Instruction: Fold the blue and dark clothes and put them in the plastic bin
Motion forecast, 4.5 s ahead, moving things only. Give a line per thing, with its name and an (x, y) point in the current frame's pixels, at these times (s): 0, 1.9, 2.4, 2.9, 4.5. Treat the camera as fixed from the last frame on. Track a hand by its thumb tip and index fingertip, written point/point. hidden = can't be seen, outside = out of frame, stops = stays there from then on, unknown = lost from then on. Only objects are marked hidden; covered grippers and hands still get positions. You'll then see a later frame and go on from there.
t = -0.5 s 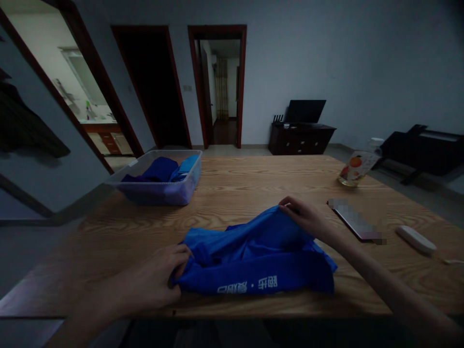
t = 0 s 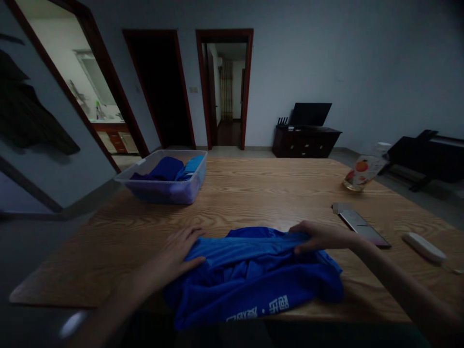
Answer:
blue marathon T-shirt: (252, 273) hidden (267, 318) (269, 239) (251, 214)

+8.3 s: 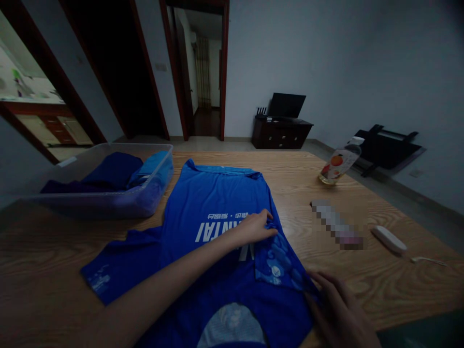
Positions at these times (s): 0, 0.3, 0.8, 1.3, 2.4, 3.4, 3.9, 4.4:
left hand: (278, 231)/(271, 219) (287, 235)/(285, 221) (273, 221)/(274, 216) (293, 223)/(291, 218) (108, 264)/(99, 274) (118, 261)/(110, 260) (171, 255)/(172, 241) (159, 252)/(171, 242)
right hand: (311, 294)/(306, 275) (326, 295)/(322, 279) (322, 292)/(319, 280) (300, 294)/(293, 264) outside/(178, 333) (218, 335)/(216, 343) (227, 327)/(218, 325) (231, 327)/(219, 323)

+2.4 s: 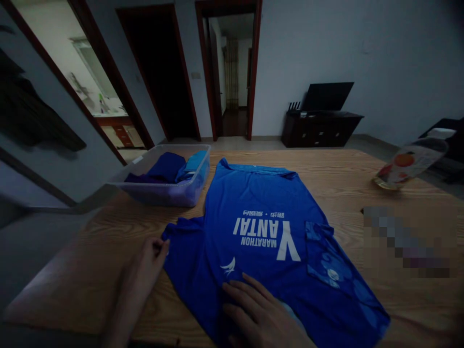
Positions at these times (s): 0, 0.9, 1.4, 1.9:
left hand: (167, 240)/(160, 247) (173, 240)/(166, 238) (215, 241)/(215, 230) (204, 238)/(213, 231)
right hand: (226, 340)/(222, 310) (259, 322)/(257, 328) (269, 316)/(260, 313) (273, 318)/(260, 311)

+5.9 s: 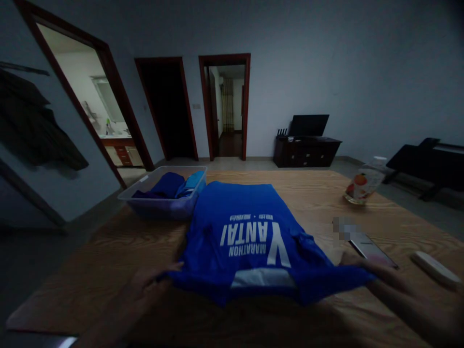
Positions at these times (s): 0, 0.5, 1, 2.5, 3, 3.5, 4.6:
blue marathon T-shirt: (250, 242) (251, 249) (252, 257) hidden hidden (253, 264) (247, 249)

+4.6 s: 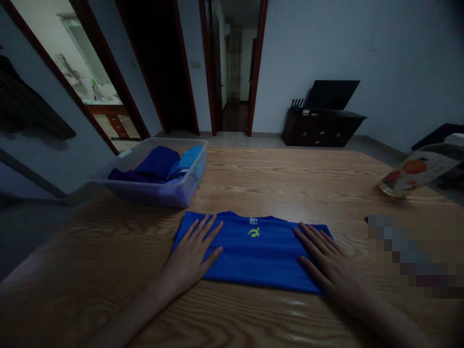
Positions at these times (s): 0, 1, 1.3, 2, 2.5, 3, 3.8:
blue marathon T-shirt: (254, 251) (254, 251) (257, 253) (231, 250) (217, 235) (217, 241) (249, 269)
left hand: (221, 249)/(224, 223) (272, 271)/(262, 236) (269, 261)/(256, 229) (233, 211)/(253, 227) (203, 230)/(190, 206) (187, 234)/(188, 212) (253, 315)/(262, 280)
right hand: (301, 258)/(295, 230) (365, 308)/(354, 278) (337, 283)/(345, 264) (262, 244)/(258, 232) (212, 271)/(199, 253) (244, 272)/(226, 258) (295, 248)/(291, 237)

